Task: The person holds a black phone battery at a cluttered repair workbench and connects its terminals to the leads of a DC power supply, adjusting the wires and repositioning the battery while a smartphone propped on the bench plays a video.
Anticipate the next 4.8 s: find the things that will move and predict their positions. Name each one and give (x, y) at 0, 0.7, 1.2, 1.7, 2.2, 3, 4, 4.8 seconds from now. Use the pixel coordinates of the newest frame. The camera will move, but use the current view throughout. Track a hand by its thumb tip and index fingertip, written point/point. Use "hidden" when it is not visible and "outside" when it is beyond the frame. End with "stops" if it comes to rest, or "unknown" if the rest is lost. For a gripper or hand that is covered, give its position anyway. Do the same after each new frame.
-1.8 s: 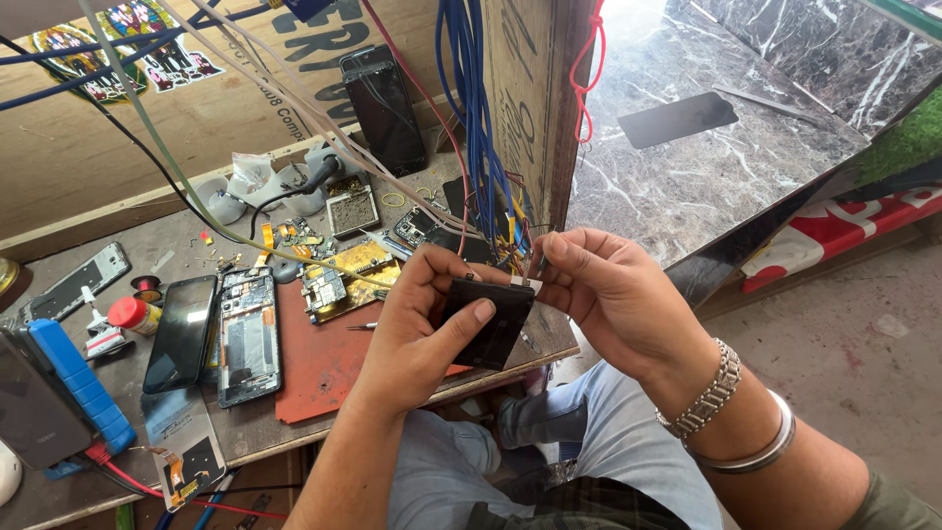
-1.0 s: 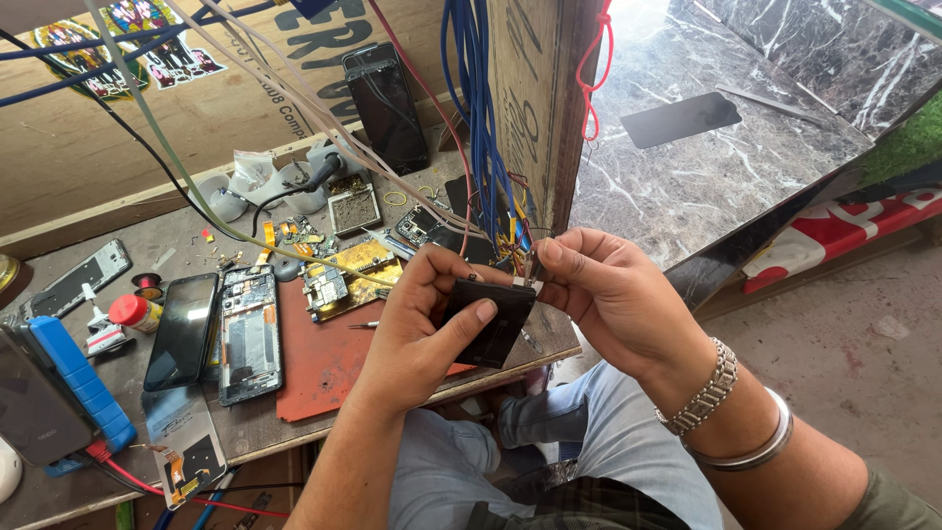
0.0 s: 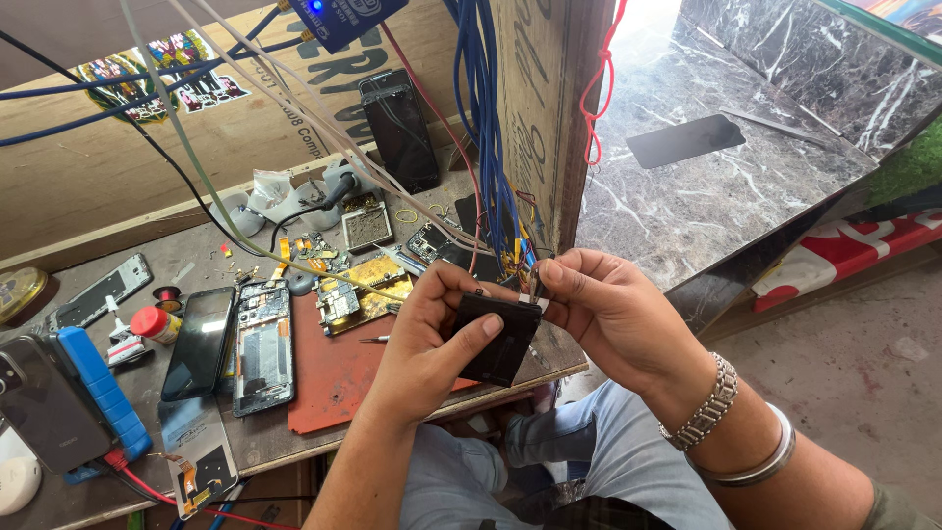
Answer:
black phone battery: (496, 339) (498, 340) (494, 342) (500, 303) (498, 306) (493, 346) (493, 344) (486, 342)
black-tipped power supply lead: (536, 286) (534, 284) (534, 278) (549, 263) (560, 253) (527, 278) (528, 287) (518, 280)
left hand: (494, 321)/(482, 298) (494, 321)/(481, 295) (491, 320)/(475, 298) (497, 311)/(482, 283) (497, 308)/(481, 282) (491, 324)/(471, 305) (492, 325)/(474, 303) (481, 322)/(461, 299)
right hand: (559, 263)/(548, 274) (558, 262)/(551, 275) (564, 263)/(532, 261) unknown

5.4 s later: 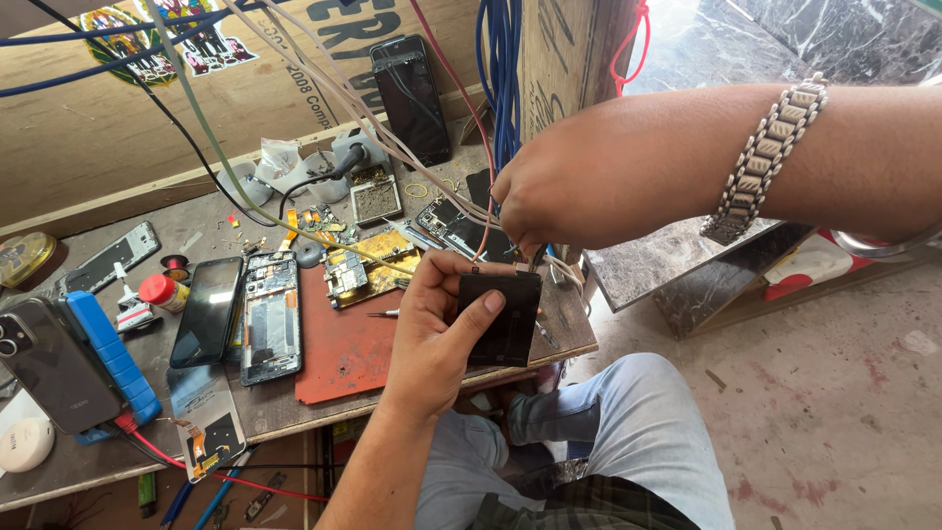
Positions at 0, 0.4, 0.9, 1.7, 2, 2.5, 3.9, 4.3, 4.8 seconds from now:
black phone battery: (499, 318) (497, 318) (497, 318) (511, 286) (516, 281) (507, 325) (505, 327) (504, 329) (509, 322)
right hand: (536, 246)/(532, 233) (537, 247)/(535, 231) (539, 245)/(537, 242) (567, 172)/(560, 166) (584, 193)/(574, 198) (580, 239)/(554, 250) (559, 246)/(543, 256) (556, 245)/(539, 257) (575, 238)/(548, 248)

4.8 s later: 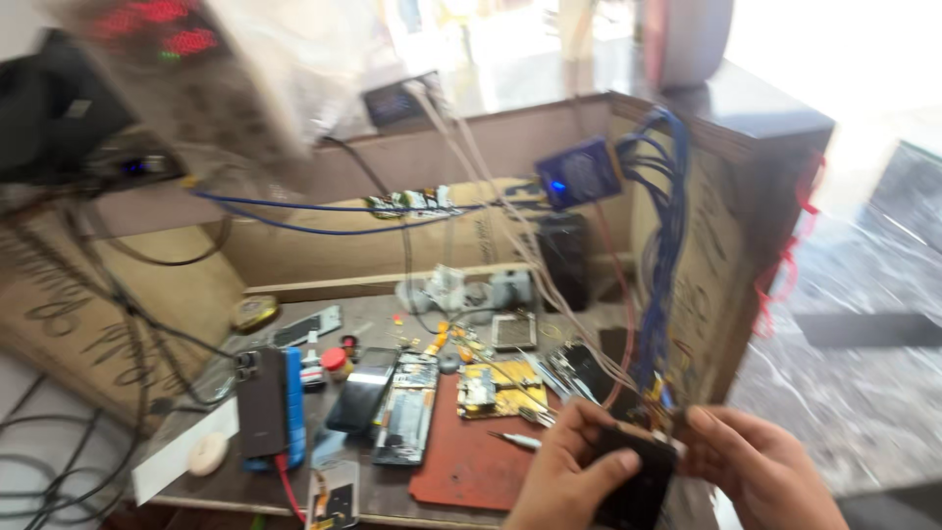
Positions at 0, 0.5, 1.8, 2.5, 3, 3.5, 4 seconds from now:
left hand: (631, 457)/(614, 430) (632, 453)/(614, 426) (637, 450)/(638, 418) (636, 451)/(636, 425) (637, 450)/(639, 423) (636, 450)/(638, 421) (631, 447)/(631, 420)
right hand: (707, 417)/(677, 418) (708, 423)/(684, 419) (688, 422)/(672, 417) (691, 427)/(679, 423) (699, 425)/(686, 424) stops

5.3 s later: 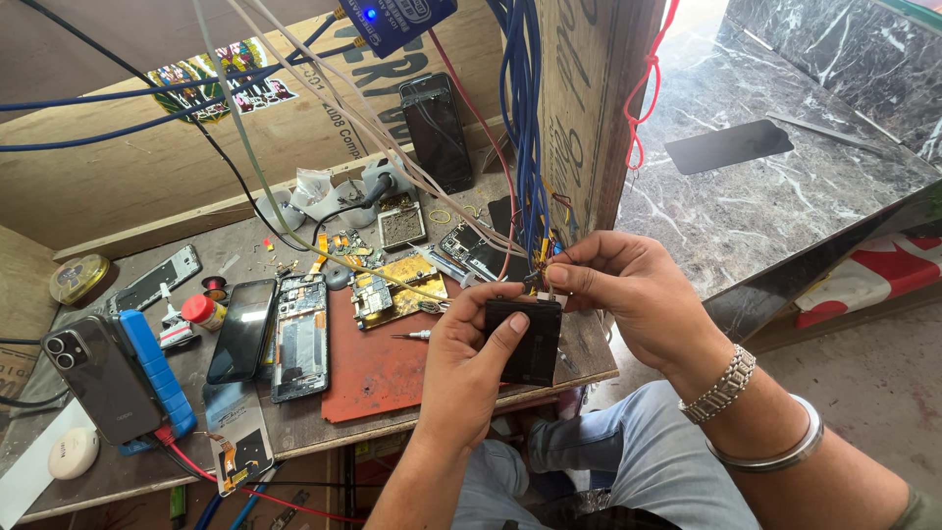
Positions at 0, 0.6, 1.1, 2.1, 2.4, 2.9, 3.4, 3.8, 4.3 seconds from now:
black-tipped power supply lead: (542, 277) (544, 278) (542, 277) (547, 280) (575, 259) (551, 287) (535, 285) stops
right hand: (562, 271)/(558, 268) (564, 271)/(563, 268) (565, 272)/(563, 269) (569, 271)/(558, 266) (590, 271)/(579, 246) (569, 290)/(552, 263) (561, 283)/(536, 272) (568, 291)/(551, 295) (566, 294)/(551, 293)

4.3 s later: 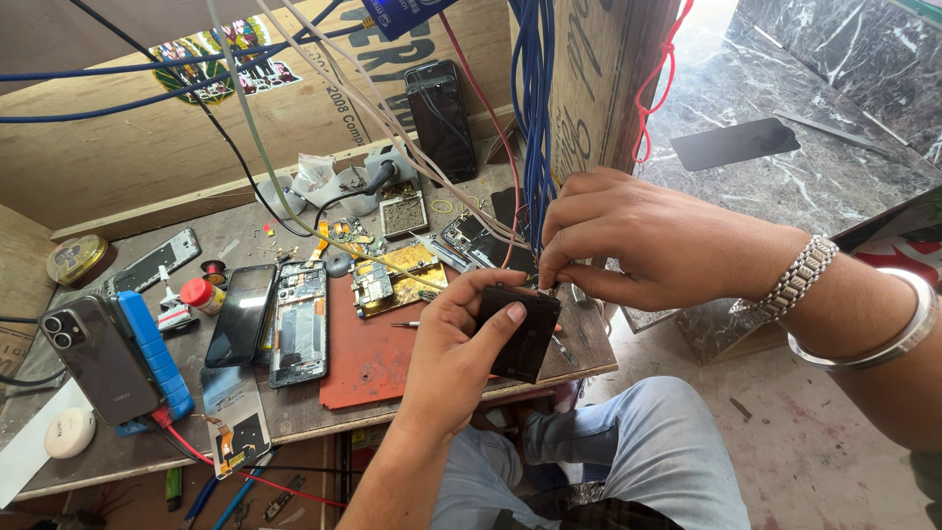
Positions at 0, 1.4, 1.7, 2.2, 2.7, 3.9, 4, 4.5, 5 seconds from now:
black-tipped power supply lead: (539, 280) (536, 282) (538, 283) (541, 281) (539, 273) (532, 286) (526, 285) (523, 287) (519, 287)
left hand: (519, 310)/(522, 278) (521, 310)/(522, 281) (521, 310)/(523, 281) (523, 311)/(525, 282) (519, 312)/(522, 282) (526, 314)/(512, 296) stops
right hand: (572, 285)/(556, 283) (563, 287)/(554, 285) (565, 286)/(557, 286) (568, 285)/(562, 287) (568, 275)/(551, 264) (563, 287)/(544, 273) (559, 286)/(541, 273) (554, 295)/(542, 285) (546, 304)/(539, 293)

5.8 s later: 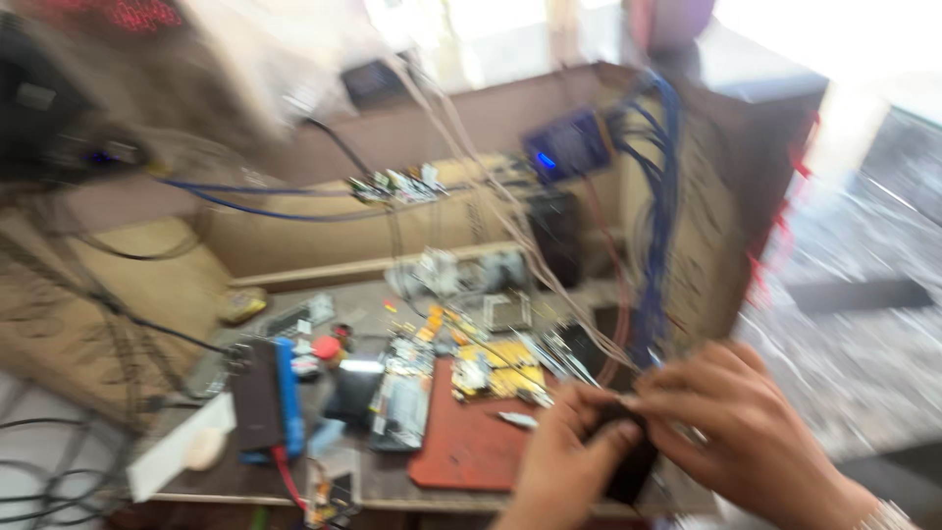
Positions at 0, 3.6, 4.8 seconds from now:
grey dual-camera smartphone: (258, 395) (212, 456) (267, 452)
left hand: (630, 428)/(616, 403) (251, 478)/(200, 463) outside/(276, 466)

